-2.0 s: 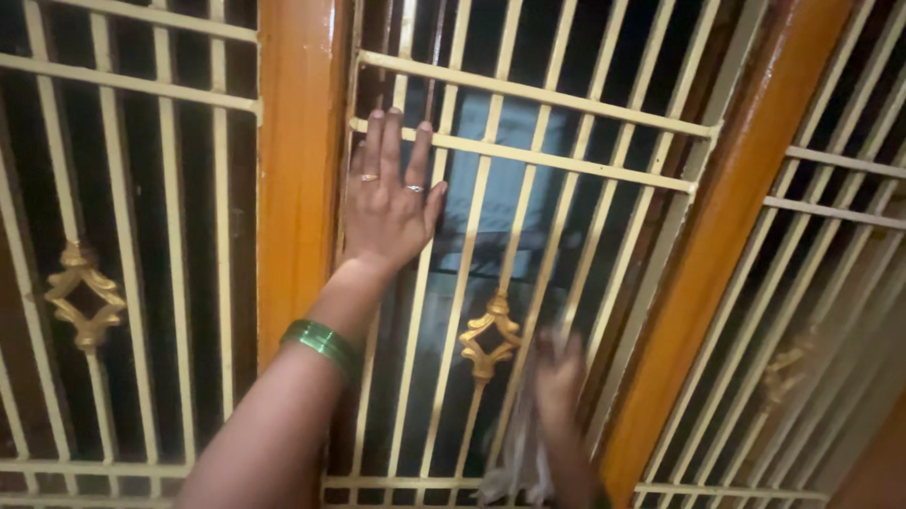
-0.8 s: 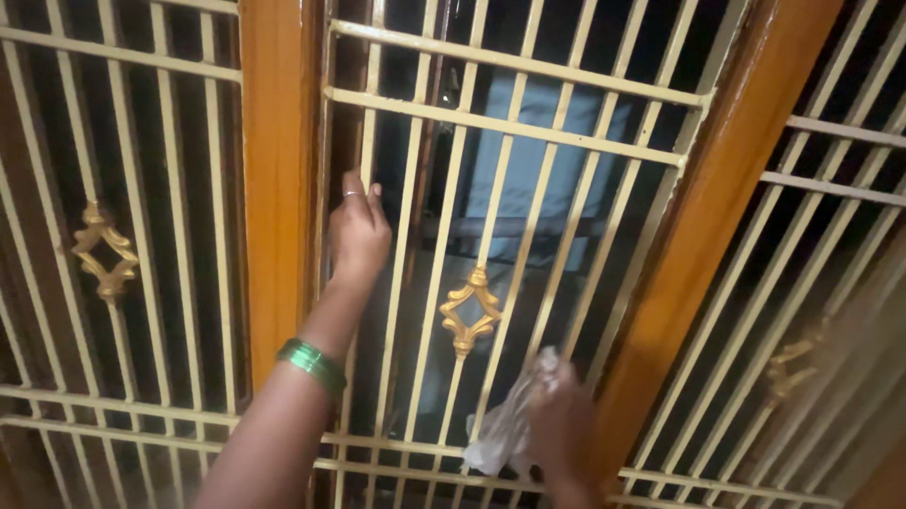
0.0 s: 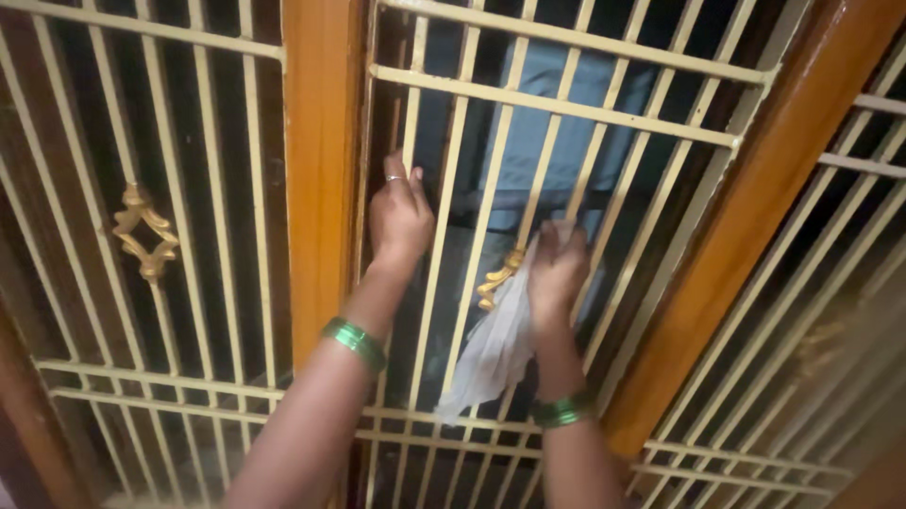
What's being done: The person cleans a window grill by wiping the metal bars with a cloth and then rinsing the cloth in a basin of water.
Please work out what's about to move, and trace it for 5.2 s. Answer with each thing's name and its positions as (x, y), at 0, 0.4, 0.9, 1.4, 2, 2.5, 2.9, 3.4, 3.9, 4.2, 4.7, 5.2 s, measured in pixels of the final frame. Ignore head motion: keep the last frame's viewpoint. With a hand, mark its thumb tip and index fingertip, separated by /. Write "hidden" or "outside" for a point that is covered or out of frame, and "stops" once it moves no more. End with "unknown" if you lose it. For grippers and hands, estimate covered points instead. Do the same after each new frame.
white cleaning cloth: (495, 339) (491, 362) (515, 329) (494, 339) (486, 349) (459, 304) (459, 326) (435, 283) (465, 194) (432, 212) (499, 224) (508, 219)
left hand: (417, 170)/(404, 150) (417, 175)/(412, 158) (407, 174)/(404, 159) (404, 179)/(402, 164) (403, 178)/(401, 162) (407, 186)/(406, 171) (405, 185)/(404, 169) (407, 187)/(403, 164) (417, 189)/(412, 169) (418, 193)/(410, 171) (414, 192)/(414, 173) (411, 190)/(409, 169)
right hand: (551, 220)/(558, 221) (538, 282)/(549, 283) (569, 182)/(568, 194) (541, 231)/(547, 239) (509, 314)/(527, 288) (469, 232)/(512, 205) (455, 282)/(490, 258) (438, 217)/(465, 180) (442, 108)/(456, 81) (393, 124)/(403, 79) (497, 151)/(510, 126) (522, 135)/(577, 85)

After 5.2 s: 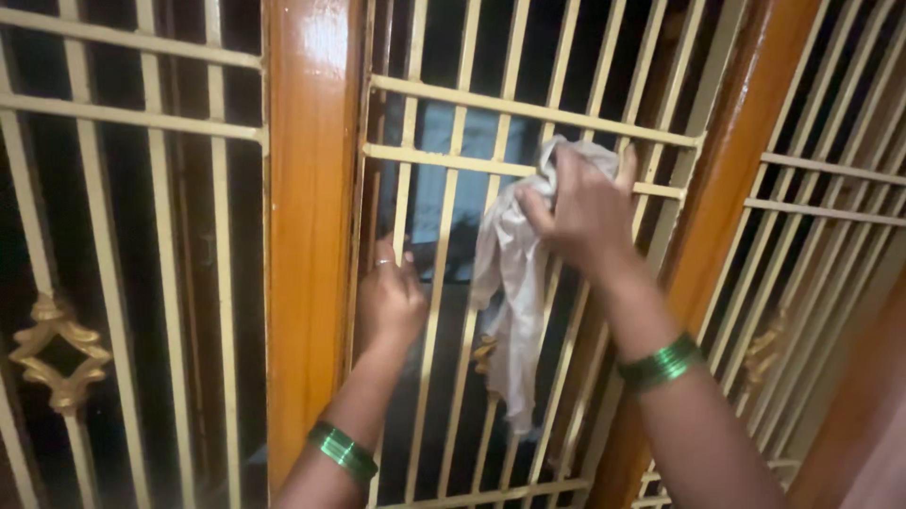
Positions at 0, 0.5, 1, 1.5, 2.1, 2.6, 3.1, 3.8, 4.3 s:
white cleaning cloth: (518, 269) (507, 292) (518, 295) (509, 303) (503, 297) (496, 303) (491, 313) (488, 326) (543, 287)
right hand: (522, 190)/(562, 144) (498, 207)/(542, 164) (504, 216)/(560, 163) (501, 224)/(559, 170) (494, 231)/(548, 158) (488, 236)/(518, 188) (504, 203)/(501, 155) (496, 217)/(500, 171) (561, 226)/(636, 171)

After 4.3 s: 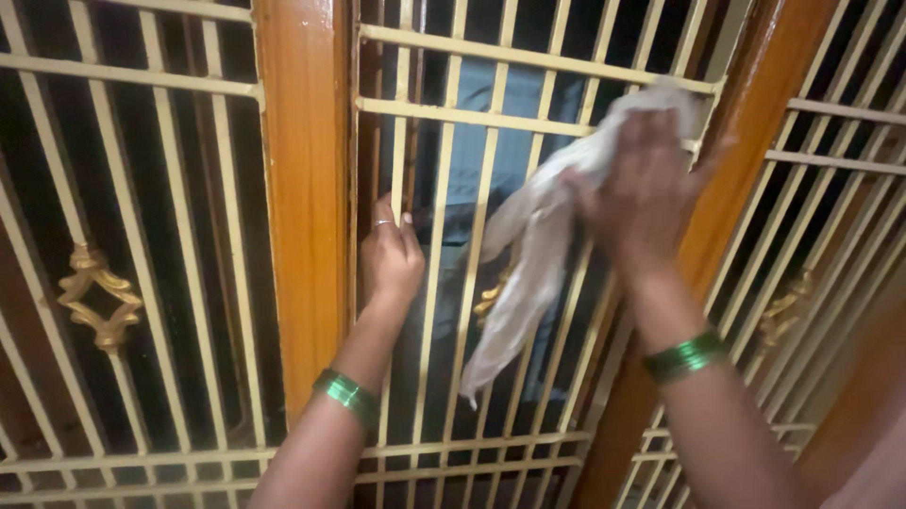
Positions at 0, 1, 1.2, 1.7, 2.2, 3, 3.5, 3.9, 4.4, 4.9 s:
white cleaning cloth: (545, 233) (583, 258) (578, 260) (590, 258) (590, 270) (589, 285) (423, 234) (360, 260) (350, 249) (385, 137)
left hand: (404, 216)/(398, 195) (385, 225)/(379, 205) (386, 226)/(380, 205) (388, 219)/(379, 197) (377, 214)/(371, 196) (384, 223)/(375, 199) (386, 230)/(381, 207) (415, 277)/(419, 256) (407, 263)/(411, 243) (393, 231)/(397, 210)
right hand: (569, 171)/(646, 107) (591, 174)/(632, 118) (595, 174)/(642, 102) (586, 161)/(637, 107) (599, 187)/(650, 133) (609, 198)/(654, 149) (396, 117)/(424, 28) (377, 153)/(364, 95) (351, 134)/(332, 85) (374, 4)/outside

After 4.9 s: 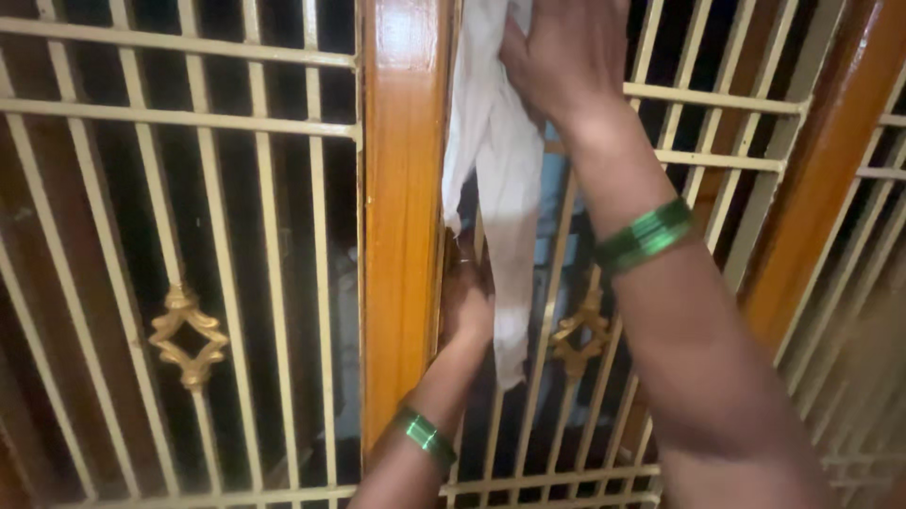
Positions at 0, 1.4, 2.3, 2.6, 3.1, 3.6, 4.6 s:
white cleaning cloth: (498, 163) (495, 199) (535, 215) (679, 208) (651, 219) (694, 239) (658, 240)
left hand: (490, 252)/(491, 231) (515, 267)/(521, 250) (478, 240)/(488, 226) (482, 239)/(472, 215) (485, 240)/(476, 217) stops
right hand: (502, 37)/outside (511, 45)/(530, 25) (600, 92)/(608, 69) (775, 96)/(775, 80) (676, 99)/(678, 72) (738, 123)/(749, 113) (705, 114)/(719, 120)

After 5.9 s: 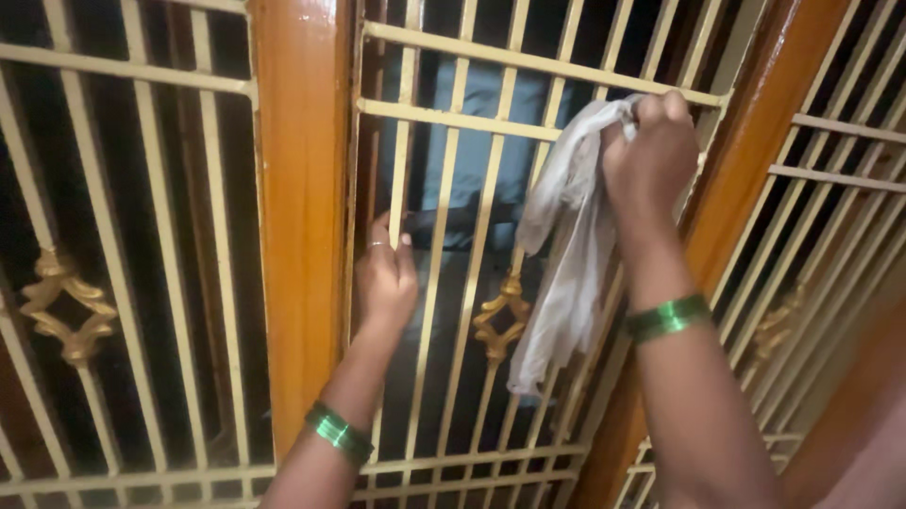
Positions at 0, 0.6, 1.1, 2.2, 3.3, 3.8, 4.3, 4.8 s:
white cleaning cloth: (571, 240) (564, 385) (570, 268) (548, 281) (545, 293) (549, 295) (605, 273) (664, 229)
left hand: (402, 237)/(395, 213) (397, 239)/(389, 215) (398, 239)/(389, 215) (397, 241)/(387, 217) (395, 247)/(387, 221) (394, 248)/(384, 221) (390, 250)/(382, 225) (375, 259)/(366, 235)
right hand: (619, 123)/(630, 123) (573, 289)/(545, 263) (580, 148)/(629, 94) (563, 174)/(583, 130) (567, 173)/(562, 133) (540, 188)/(562, 132) (619, 180)/(670, 141) (669, 104)/(752, 43)

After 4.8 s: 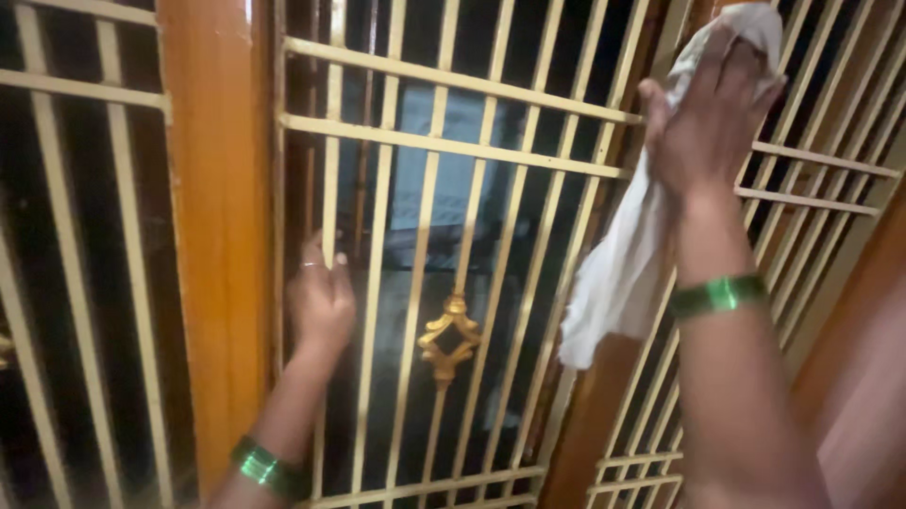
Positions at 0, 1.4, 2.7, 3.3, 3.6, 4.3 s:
white cleaning cloth: (637, 226) (515, 413) (432, 449) outside (476, 417) (415, 349)
left hand: (338, 258)/(328, 232) (333, 237)/(332, 238) (332, 243)/(330, 237) (327, 245)/(322, 233) stops
right hand: (642, 97)/(726, 33) (484, 442)/(522, 409) (392, 370)/(457, 303) (423, 446)/(436, 403) (472, 321)/(520, 257) (443, 218)/(492, 195)

